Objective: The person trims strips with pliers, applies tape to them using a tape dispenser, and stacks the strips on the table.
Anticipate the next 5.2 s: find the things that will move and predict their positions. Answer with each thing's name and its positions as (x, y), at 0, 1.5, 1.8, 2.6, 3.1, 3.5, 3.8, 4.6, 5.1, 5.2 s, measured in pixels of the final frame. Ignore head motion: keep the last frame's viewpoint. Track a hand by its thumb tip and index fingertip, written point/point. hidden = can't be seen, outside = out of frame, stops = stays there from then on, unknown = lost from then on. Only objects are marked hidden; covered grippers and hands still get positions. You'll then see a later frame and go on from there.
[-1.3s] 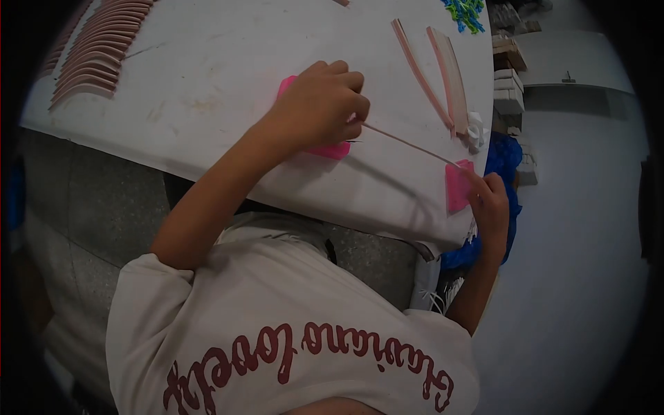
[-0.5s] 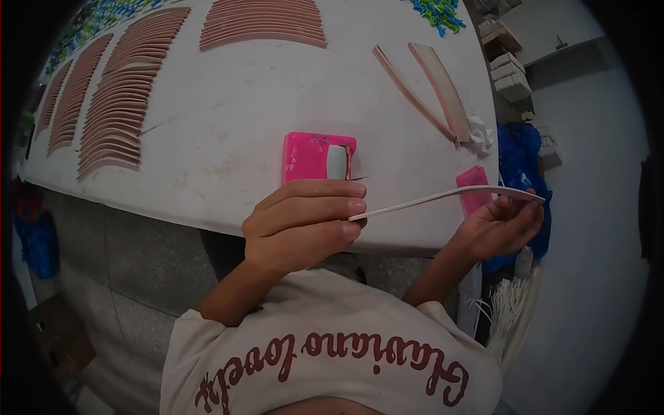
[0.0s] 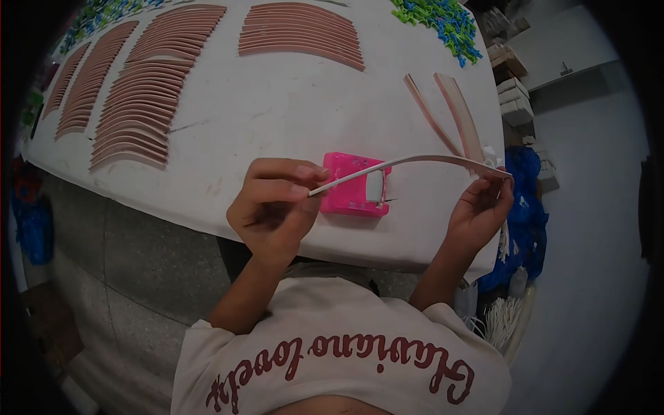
thin pink strip: (415, 158) (303, 56) stops
thin pink strip: hidden hidden hidden hidden hidden (436, 120) (442, 131) (378, 173) (339, 164) (338, 158)
left hand: (310, 194)/(298, 191) (234, 61)/(225, 52) (232, 60)/(224, 52) (231, 61)/(227, 48) (231, 59)/(228, 49) (233, 59)/(227, 52) (235, 63)/(228, 55) (326, 176)/(328, 142) (245, 154)/(247, 135) (234, 146)/(238, 130)
right hand: (514, 189)/(511, 176) (364, 76)/(368, 70) (364, 75)/(369, 68) (364, 76)/(368, 70) (363, 76)/(368, 69) (436, 114)/(444, 110) (447, 134)/(451, 130) (420, 187)/(422, 183) stops

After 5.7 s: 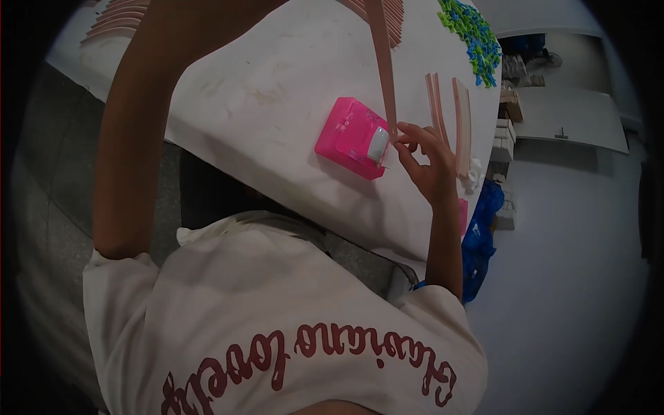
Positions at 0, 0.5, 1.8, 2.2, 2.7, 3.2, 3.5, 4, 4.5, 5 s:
thin pink strip: (383, 57) (363, 64) (481, 196) (475, 156) (411, 53) (348, 13) (351, 8) stops
left hand: (262, 0)/outside (258, 20)/(264, 14) (439, 163)/(458, 159) (411, 150)/(428, 142) (281, 6)/outside outside outside stops
right hand: (397, 146)/(399, 122) (390, 147)/(386, 123) (507, 238)/(516, 239) (519, 182)/(518, 177) (485, 124)/(485, 121) (399, 66)/(408, 60) (395, 55)/(403, 51) stops

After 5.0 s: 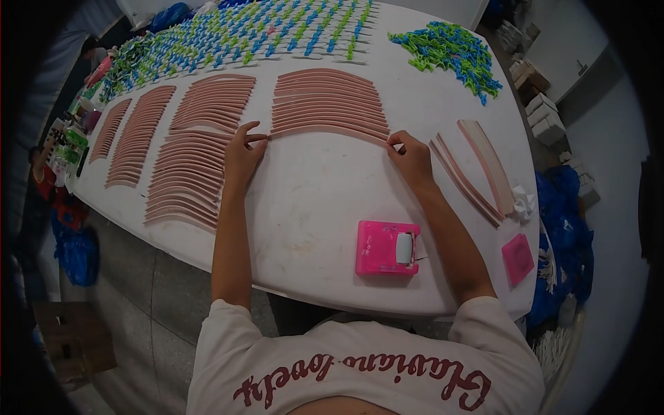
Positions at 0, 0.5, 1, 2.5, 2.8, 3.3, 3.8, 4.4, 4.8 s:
thin pink strip: (461, 188) (461, 188) (459, 185) (355, 202) (340, 221) (452, 248) (515, 268) (436, 235) (414, 234)
left hand: (264, 142)/(257, 124) (263, 140)/(256, 124) (257, 136)/(253, 132) (255, 221)/(255, 208) (267, 220)/(268, 208) (401, 245)/(400, 240) (451, 275)/(455, 275) (322, 262)/(315, 257) (285, 268)/(280, 260)
right hand: (388, 149)/(392, 142) (391, 147)/(394, 141) (462, 185)/(468, 182) (407, 250)/(396, 239) (411, 250)/(394, 242) (510, 260)/(497, 251) (564, 270)/(572, 266) (534, 231)/(542, 217) (534, 238)/(540, 220)

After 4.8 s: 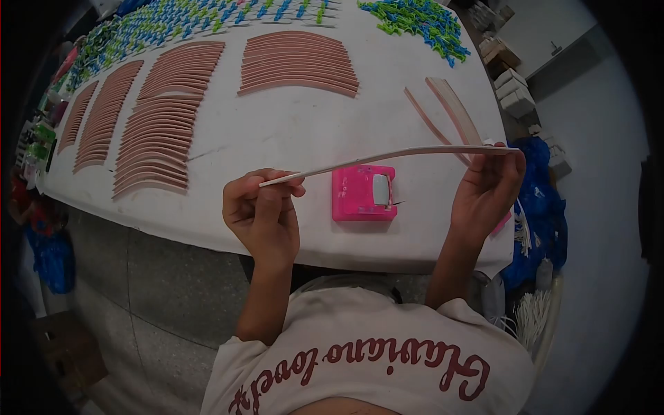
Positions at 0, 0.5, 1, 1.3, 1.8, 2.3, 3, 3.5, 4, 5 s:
thin pink strip: (394, 153) (379, 164) (315, 166) (300, 161) (310, 176) (464, 192) (475, 197) (411, 159) (355, 139) (294, 91)
left hand: (263, 189)/(257, 178) (272, 180)/(267, 176) (217, 173)/(215, 168) (199, 176)/(197, 172) (243, 175)/(240, 171) (414, 190)/(414, 186) (404, 209)/(395, 206) (269, 190)/(263, 186) (255, 182)/(242, 182) (231, 103)/(222, 88)
right hand: (513, 162)/(516, 148) (482, 161)/(491, 151) (399, 186)/(388, 177) (382, 187)/(363, 177) (400, 192)/(380, 185) (517, 206)/(508, 194) (547, 207)/(553, 201) (519, 176)/(522, 165) (469, 145)/(476, 135) (354, 103)/(358, 93)

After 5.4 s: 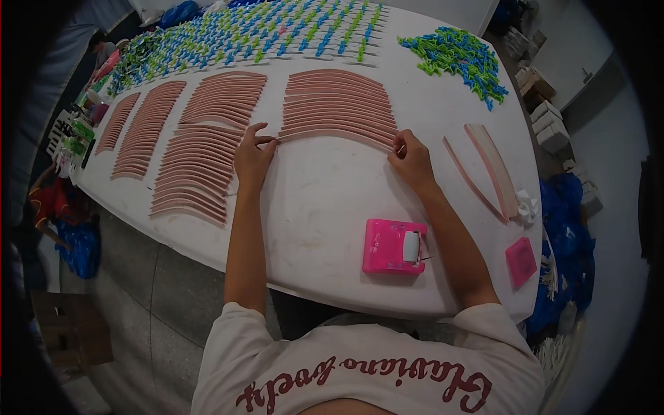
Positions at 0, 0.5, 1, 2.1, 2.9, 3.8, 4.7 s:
thin pink strip: (470, 185) (470, 185) (470, 185) (470, 185) (475, 186) (381, 292) (362, 240)
left hand: (274, 142)/(264, 125) (273, 143)/(265, 124) (269, 142)/(265, 124) (268, 143)/(265, 123) (268, 134)/(268, 130) (327, 306)/(326, 297) (283, 247)/(286, 236)
right hand: (393, 153)/(397, 144) (394, 150)/(398, 142) (394, 152)/(398, 143) (394, 150)/(400, 145) (474, 183)/(480, 181) (429, 302)/(435, 295) (440, 261)/(433, 253)

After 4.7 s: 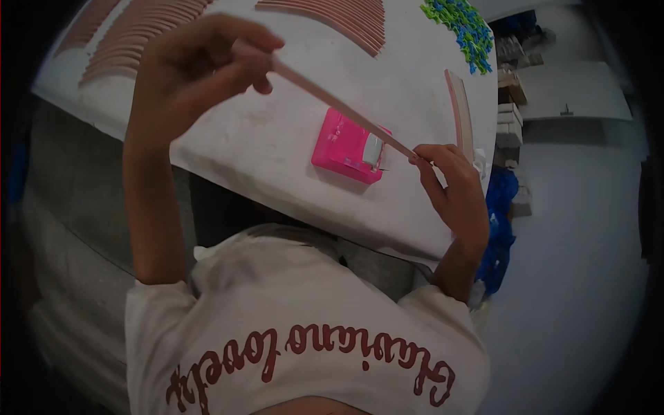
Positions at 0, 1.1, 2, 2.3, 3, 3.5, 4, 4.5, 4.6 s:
thin pink strip: (342, 108) (348, 69) (380, 147) (445, 181) (485, 216) (480, 196) (431, 121) (337, 91) (332, 92)
left hand: (258, 65)/(271, 48) (259, 88)/(262, 80) (329, 119)/(328, 113) (404, 157)/(404, 153) (440, 210)/(453, 210) (383, 173)/(364, 147) (291, 89)/(282, 71) (240, 102)/(238, 94) (241, 105)/(241, 97)
right hand: (419, 165)/(415, 153) (379, 143)/(371, 117) (435, 183)/(418, 163) (488, 212)/(481, 192) (535, 241)/(539, 234) (547, 232)/(555, 219) (512, 178)/(524, 173) (402, 153)/(398, 141) (390, 151)/(384, 133)

